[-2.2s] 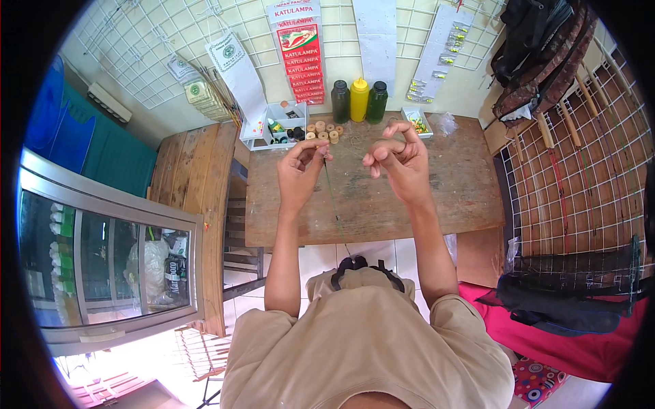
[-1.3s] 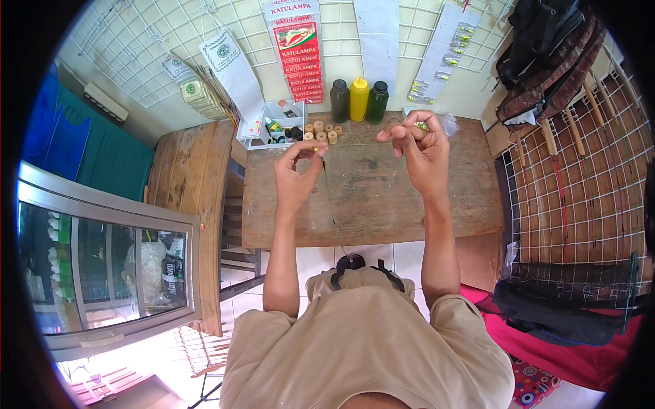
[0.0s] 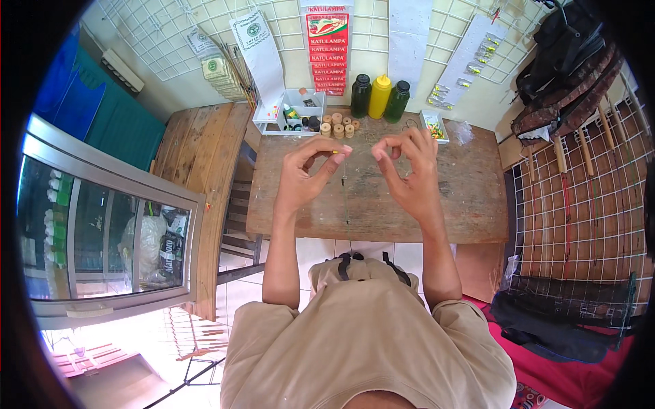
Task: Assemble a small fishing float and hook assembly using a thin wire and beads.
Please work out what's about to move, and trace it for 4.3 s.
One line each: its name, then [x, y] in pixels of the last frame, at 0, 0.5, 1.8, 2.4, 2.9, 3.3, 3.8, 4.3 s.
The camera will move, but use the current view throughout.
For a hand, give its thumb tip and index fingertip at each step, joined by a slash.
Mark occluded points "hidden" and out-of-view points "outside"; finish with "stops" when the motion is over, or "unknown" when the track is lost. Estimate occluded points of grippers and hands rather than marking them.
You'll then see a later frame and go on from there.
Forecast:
small yellow float bead: [336, 152] [344, 174] [351, 160] [346, 157] [357, 160] [372, 162] [382, 164] [384, 174]
thin green fishing wire: [343, 179] [350, 196] [360, 183] [358, 188] [370, 187] [375, 189] [382, 190] [383, 196]
left hand: [342, 158]/[346, 151] [346, 181]/[346, 172] [354, 163]/[355, 152] [347, 162]/[351, 150] [359, 167]/[358, 150] [373, 169]/[372, 153] [385, 171]/[384, 159] [387, 181]/[389, 168]
right hand: [378, 155]/[381, 150] [390, 150]/[394, 150] [365, 178]/[371, 173] [363, 172]/[372, 171] [377, 165]/[383, 151] [381, 161]/[388, 144] [392, 154]/[390, 142] [403, 151]/[401, 142]

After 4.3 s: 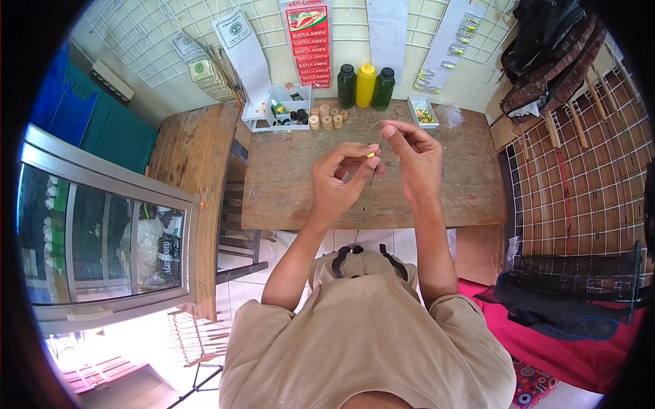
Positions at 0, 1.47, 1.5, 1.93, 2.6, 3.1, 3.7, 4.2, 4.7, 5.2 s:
small yellow float bead: [370, 154] [333, 126] [332, 126] [331, 125] [323, 127] [323, 126] [314, 130] [310, 125] [316, 117] [337, 127]
thin green fishing wire: [372, 176] [337, 151] [337, 151] [343, 125] [345, 129] [346, 127] [341, 127] [325, 149] [328, 143] [333, 139]
left hand: [374, 160]/[375, 148] [335, 130]/[338, 114] [334, 130]/[337, 114] [330, 129]/[334, 115] [322, 129]/[334, 123] [322, 129]/[331, 123] [313, 132]/[320, 127] [311, 128]/[315, 122] [315, 122]/[307, 110] [312, 123]/[315, 116]
right hand: [387, 130]/[386, 121] [392, 133]/[394, 128] [390, 133]/[393, 128] [396, 119]/[401, 133] [384, 129]/[391, 137] [388, 125]/[395, 135] [381, 124]/[389, 134] [358, 127]/[360, 103] [334, 128]/[336, 110] [358, 116]/[353, 112]

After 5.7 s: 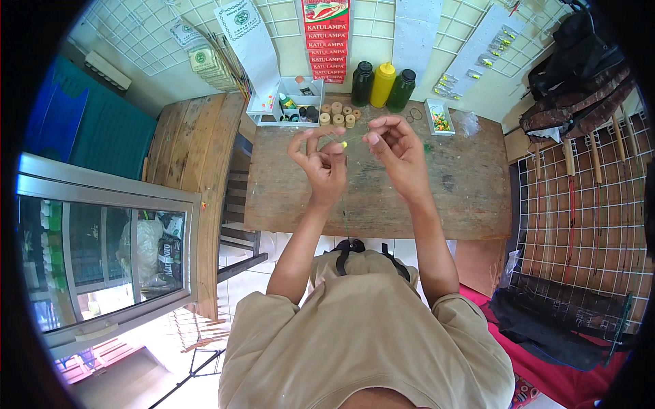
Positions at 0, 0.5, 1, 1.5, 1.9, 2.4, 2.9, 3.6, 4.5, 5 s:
small yellow float bead: [344, 144] [338, 138] [343, 130] [349, 131] [346, 136] hidden hidden hidden hidden hidden
thin green fishing wire: [346, 158] [348, 160] [350, 160] [351, 161] [350, 165] [339, 183] [352, 184] [352, 186] [346, 179] [344, 180]
left hand: [337, 144]/[309, 129] [338, 140]/[318, 127] [342, 135]/[336, 121] [346, 137]/[354, 124] [344, 138]/[351, 126] [323, 121]/[327, 111] [347, 123]/[349, 112] [345, 126]/[349, 112] [338, 123]/[341, 111] [334, 123]/[338, 111]
right hand: [372, 134]/[373, 123] [388, 128]/[384, 115] [407, 137]/[394, 127] [398, 131]/[385, 109] [393, 136]/[383, 118] [408, 169]/[404, 158] [418, 186]/[416, 177] [426, 147]/[425, 146] [436, 133]/[431, 123] [397, 149]/[395, 138]

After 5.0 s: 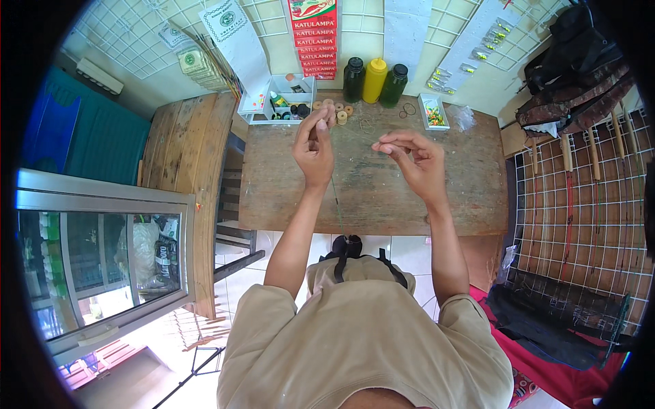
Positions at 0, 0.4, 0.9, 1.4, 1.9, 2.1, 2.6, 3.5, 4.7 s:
small yellow float bead: hidden [318, 118] [325, 119] [333, 120] [337, 125] [337, 125] [334, 124] hidden [340, 126]
thin green fishing wire: [333, 179] [331, 179] [333, 177] [339, 173] [337, 177] [336, 180] [335, 180] [339, 184] [345, 186]
left hand: [322, 122]/[326, 110] [321, 121]/[321, 106] [326, 121]/[331, 111] [335, 126]/[335, 110] [339, 131]/[340, 116] [338, 133]/[339, 117] [336, 131]/[335, 117] [334, 130]/[340, 121] [339, 134]/[346, 117]
right hand: [386, 147]/[384, 136] [386, 141]/[382, 130] [405, 104]/[419, 89] [389, 115]/[381, 96] [386, 113]/[373, 108] [375, 112]/[364, 109] [371, 113]/[363, 106] [360, 126]/[359, 120] [366, 126]/[363, 119]

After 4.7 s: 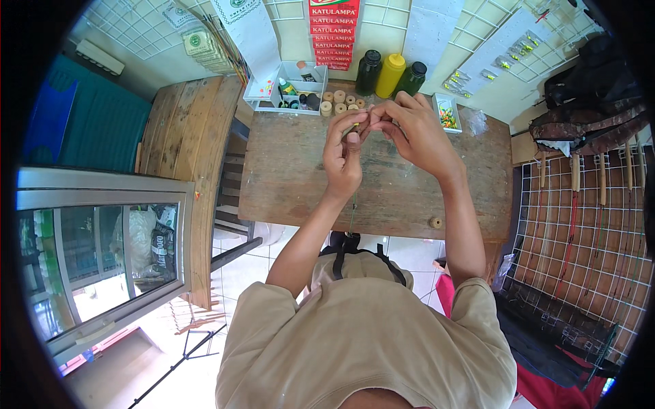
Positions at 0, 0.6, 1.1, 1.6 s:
left hand: [355, 134]/[363, 116] [353, 132]/[358, 117] [356, 132]/[340, 115] [359, 134]/[341, 122]

